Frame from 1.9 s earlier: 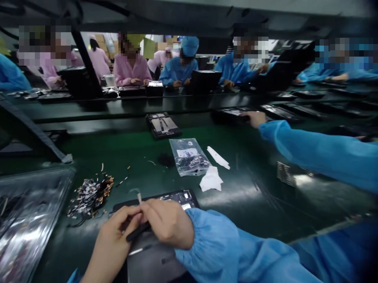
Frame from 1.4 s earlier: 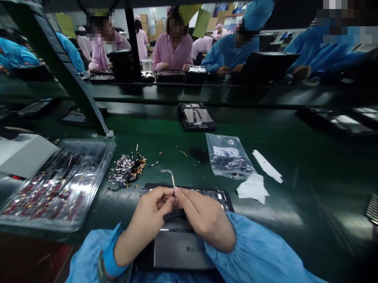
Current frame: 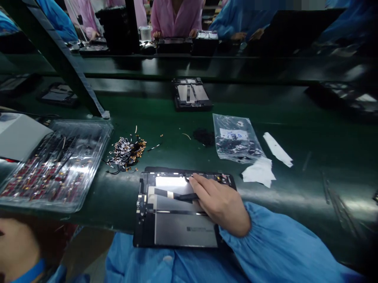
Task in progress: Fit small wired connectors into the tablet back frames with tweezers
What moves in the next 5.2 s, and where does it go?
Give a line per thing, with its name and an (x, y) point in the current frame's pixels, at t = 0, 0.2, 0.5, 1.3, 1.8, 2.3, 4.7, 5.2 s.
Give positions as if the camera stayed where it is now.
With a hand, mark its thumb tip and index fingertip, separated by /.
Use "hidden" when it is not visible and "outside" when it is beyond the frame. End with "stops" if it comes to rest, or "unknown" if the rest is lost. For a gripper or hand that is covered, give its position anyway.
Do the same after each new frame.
black tweezers: (189, 197) (186, 196) (184, 197) (203, 204) (202, 202) (212, 203) hidden hidden
black tablet frame: (184, 208) (184, 208) (184, 208) (184, 208) (184, 208) (184, 208) hidden (188, 95)
thin wired connector: (187, 178) (187, 179) (187, 177) (193, 182) (192, 182) (196, 181) hidden hidden
right hand: (199, 189)/(190, 180) (199, 189)/(190, 180) (197, 188)/(189, 181) (213, 190)/(200, 183) (211, 190)/(200, 183) (226, 195)/(212, 182) unknown

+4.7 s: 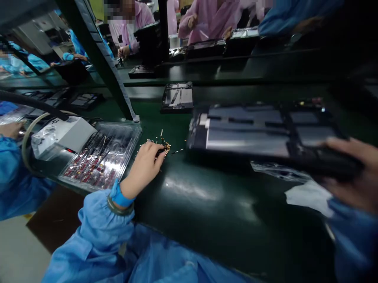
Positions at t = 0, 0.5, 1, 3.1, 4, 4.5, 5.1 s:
black tweezers: hidden hidden (221, 171) (342, 192) (345, 193) (263, 191) (242, 187)
thin wired connector: hidden hidden hidden hidden (164, 165) (213, 181) (207, 183)
left hand: (165, 154)/(165, 149) (125, 157)/(123, 152) (115, 156)/(120, 155) unknown

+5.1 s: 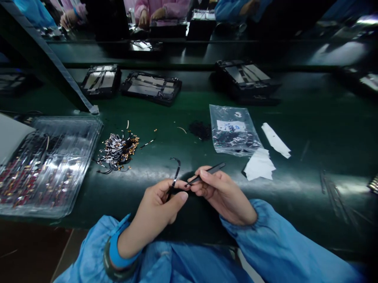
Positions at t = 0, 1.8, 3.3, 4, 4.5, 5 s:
black tweezers: (206, 174) (318, 146) (187, 185) (252, 154) (200, 196) (187, 200)
black tablet frame: hidden (198, 215) (187, 210) stops
thin wired connector: (176, 175) hidden (172, 170) (201, 167) (187, 174) (185, 176)
left hand: (192, 192)/(189, 189) (151, 165)/(143, 177) (165, 176)/(167, 171) (72, 182)/(77, 179) unknown
right hand: (199, 172)/(196, 176) (316, 145)/(324, 144) (175, 175)/(174, 182) (221, 151)/(211, 160) (201, 182)/(191, 174) (196, 186)/(186, 178)

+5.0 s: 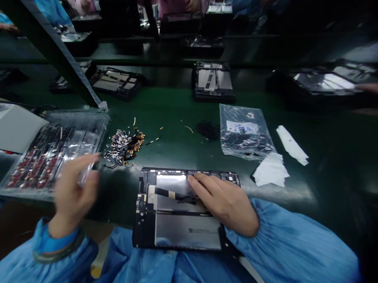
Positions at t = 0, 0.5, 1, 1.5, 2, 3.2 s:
black tweezers: (189, 200) (192, 199) (207, 206) (208, 205) (256, 211) (264, 216)
black tablet frame: (188, 209) (188, 209) (188, 209) (188, 209) (191, 211) (152, 159)
thin wired connector: (188, 176) (188, 176) (196, 181) (196, 181) (198, 180) hidden
left hand: (99, 168)/(105, 159) (176, 187)/(185, 183) (176, 188)/(190, 181) (176, 186)/(190, 181) (184, 177)/(181, 171) (180, 192)/(174, 193)
right hand: (199, 187)/(189, 178) (204, 185)/(193, 178) (220, 191)/(205, 183) (218, 189)/(204, 182) (244, 202)/(240, 195) (237, 205)/(225, 194)

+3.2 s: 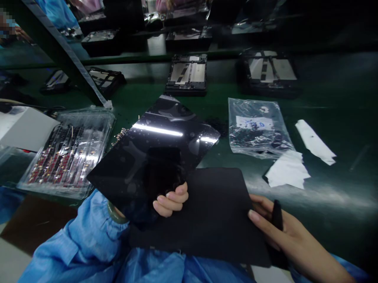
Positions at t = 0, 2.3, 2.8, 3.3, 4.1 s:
black tweezers: (277, 220) (220, 190) (259, 211) (293, 212) (279, 202)
black tablet frame: (155, 157) hidden (147, 151) (208, 201) (165, 160)
black foam sheet: (213, 216) (181, 226) (195, 211) (247, 238) (231, 207)
right hand: (245, 206)/(234, 194) (186, 182)/(186, 190) (233, 212)/(235, 205) (263, 193)/(254, 185) (246, 198)/(243, 192)

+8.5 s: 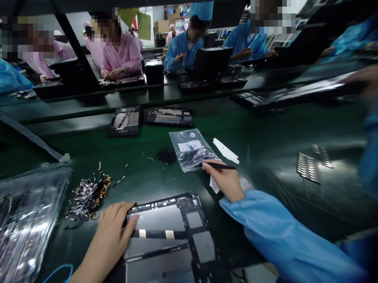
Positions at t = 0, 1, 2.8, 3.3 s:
black tweezers: (220, 166) (169, 194) hidden hidden
black tablet frame: (165, 245) (151, 248) stops
left hand: (135, 216)/(135, 206) (163, 215)/(155, 210) outside (18, 220)/(19, 217)
right hand: (204, 164)/(203, 162) (157, 196)/(160, 199) unknown

